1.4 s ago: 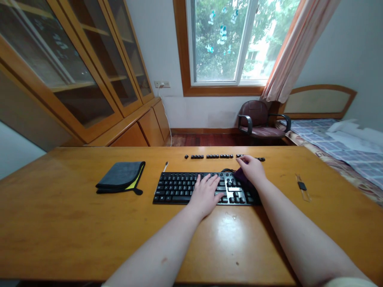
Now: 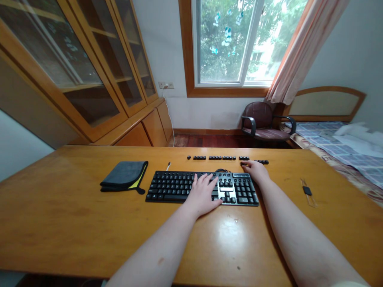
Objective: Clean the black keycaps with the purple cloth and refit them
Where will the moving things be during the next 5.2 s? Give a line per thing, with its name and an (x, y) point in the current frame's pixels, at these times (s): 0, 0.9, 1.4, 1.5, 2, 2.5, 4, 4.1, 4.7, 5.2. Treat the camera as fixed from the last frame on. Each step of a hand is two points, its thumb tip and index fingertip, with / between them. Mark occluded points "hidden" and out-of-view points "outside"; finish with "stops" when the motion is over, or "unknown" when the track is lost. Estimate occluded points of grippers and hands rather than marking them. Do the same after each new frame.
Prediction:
purple cloth: hidden (238, 183) (234, 188) (234, 187) (230, 187) (223, 189) (226, 186) (226, 186) (223, 192) (221, 195)
black keycap: (242, 163) (231, 166) (219, 181) (218, 180) (217, 182) (217, 185) hidden hidden (220, 186) (221, 187)
right hand: (243, 166)/(242, 163) (231, 169)/(231, 166) (230, 189)/(226, 179) (231, 187)/(231, 178) (231, 185)/(228, 176) (232, 184)/(228, 178) (232, 183)/(233, 183) (230, 184)/(232, 185) (229, 187)/(223, 182) (225, 194)/(225, 193)

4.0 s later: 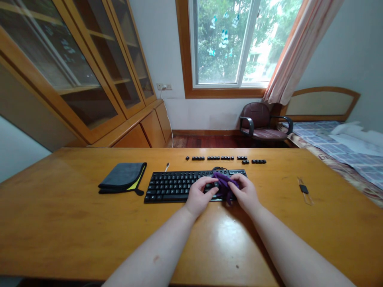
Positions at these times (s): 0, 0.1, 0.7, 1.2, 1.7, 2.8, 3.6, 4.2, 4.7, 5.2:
purple cloth: (224, 186) (225, 186) (221, 192) (219, 195) stops
right hand: (230, 182)/(231, 183) (228, 184)/(230, 185) (227, 186)/(221, 182) (223, 194)/(223, 192) (225, 188)/(225, 189) (225, 188)/(222, 186) (224, 190)/(224, 190) (224, 189)/(221, 183) (223, 191)/(221, 183) (225, 189)/(225, 188)

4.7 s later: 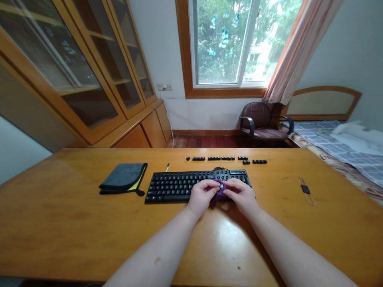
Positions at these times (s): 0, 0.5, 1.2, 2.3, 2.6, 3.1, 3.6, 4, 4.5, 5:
purple cloth: (220, 194) (219, 196) (222, 194) (221, 193) (219, 194) (222, 195) (231, 199) stops
black keycap: (221, 187) (221, 187) (220, 186) hidden hidden hidden (220, 184) (222, 187) (220, 187) (224, 179)
left hand: (218, 188)/(219, 187) (219, 188)/(219, 187) (221, 190)/(218, 186) (217, 190)/(220, 184) (217, 192)/(223, 187) (218, 190)/(221, 185) (219, 187)/(219, 181) (222, 191)/(221, 181) (218, 189)/(219, 177) (221, 197)/(221, 182)
right hand: (224, 191)/(222, 183) (225, 189)/(225, 189) (228, 186)/(226, 187) (225, 187)/(223, 187) (220, 192)/(224, 188) (226, 184)/(227, 188) (230, 187)/(231, 185) (225, 189)/(222, 185) (223, 190)/(219, 184) (227, 181)/(225, 176)

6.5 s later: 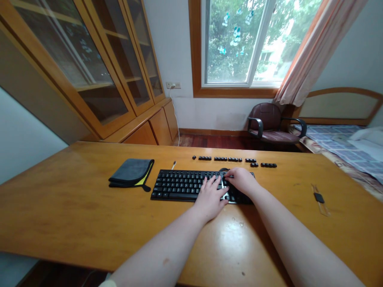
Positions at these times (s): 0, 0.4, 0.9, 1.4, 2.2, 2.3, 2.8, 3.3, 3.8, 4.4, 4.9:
purple cloth: (236, 194) (234, 195) hidden hidden hidden hidden (233, 190) (232, 195) (230, 197) (224, 195) (224, 199)
black keycap: (253, 165) (253, 165) (253, 165) (252, 165) (237, 173) (234, 174) (220, 181) (224, 182) (225, 183) stops
right hand: (228, 178)/(224, 177) (231, 180)/(224, 180) (257, 160)/(255, 158) (253, 167)/(252, 163) (227, 193)/(221, 186) (227, 192)/(221, 185) (232, 191)/(226, 180) (231, 184)/(235, 182) (233, 182)/(230, 180) (226, 187)/(224, 178) (228, 189)/(224, 184)

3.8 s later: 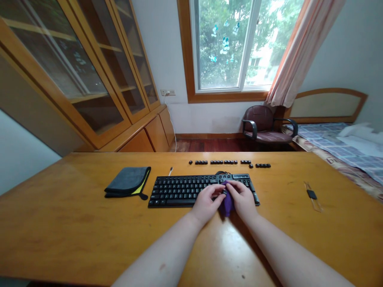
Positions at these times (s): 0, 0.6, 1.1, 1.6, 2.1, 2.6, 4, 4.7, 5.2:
purple cloth: (227, 200) (221, 199) (221, 202) (218, 198) (224, 202) (220, 196) (222, 199) (221, 196) (223, 200)
left hand: (223, 195)/(225, 189) (218, 190)/(219, 185) (220, 191)/(219, 189) (218, 189)/(216, 187) (223, 193)/(220, 188) (219, 190)/(219, 182) (220, 190)/(220, 187) (219, 190)/(220, 187) (222, 193)/(220, 187)
right hand: (229, 185)/(226, 183) (223, 191)/(221, 181) (224, 192)/(221, 187) (222, 193)/(218, 183) (225, 189)/(223, 189) (223, 191)/(222, 183) (224, 190)/(223, 190) (223, 192)/(221, 186) (226, 189)/(224, 189)

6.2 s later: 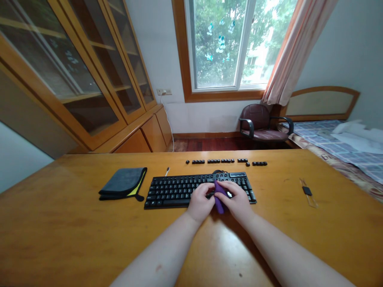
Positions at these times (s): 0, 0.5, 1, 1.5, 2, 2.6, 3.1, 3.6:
purple cloth: (219, 198) (221, 199) (220, 198) (222, 199) (229, 197) (227, 198) (232, 196) (238, 193)
black keycap: hidden hidden hidden hidden (213, 183) (216, 186) (217, 187) (231, 174)
left hand: (214, 194)/(218, 188) (216, 195)/(219, 188) (215, 195)/(218, 189) (218, 194)/(220, 188) (213, 187)/(212, 181) (213, 189)/(215, 176) (214, 189)/(216, 178) (223, 202)/(221, 185)
right hand: (218, 193)/(217, 183) (222, 188)/(218, 188) (219, 192)/(218, 187) (223, 187)/(220, 187) (230, 186)/(227, 183) (221, 191)/(217, 182) (221, 191)/(216, 184) (230, 177)/(231, 173)

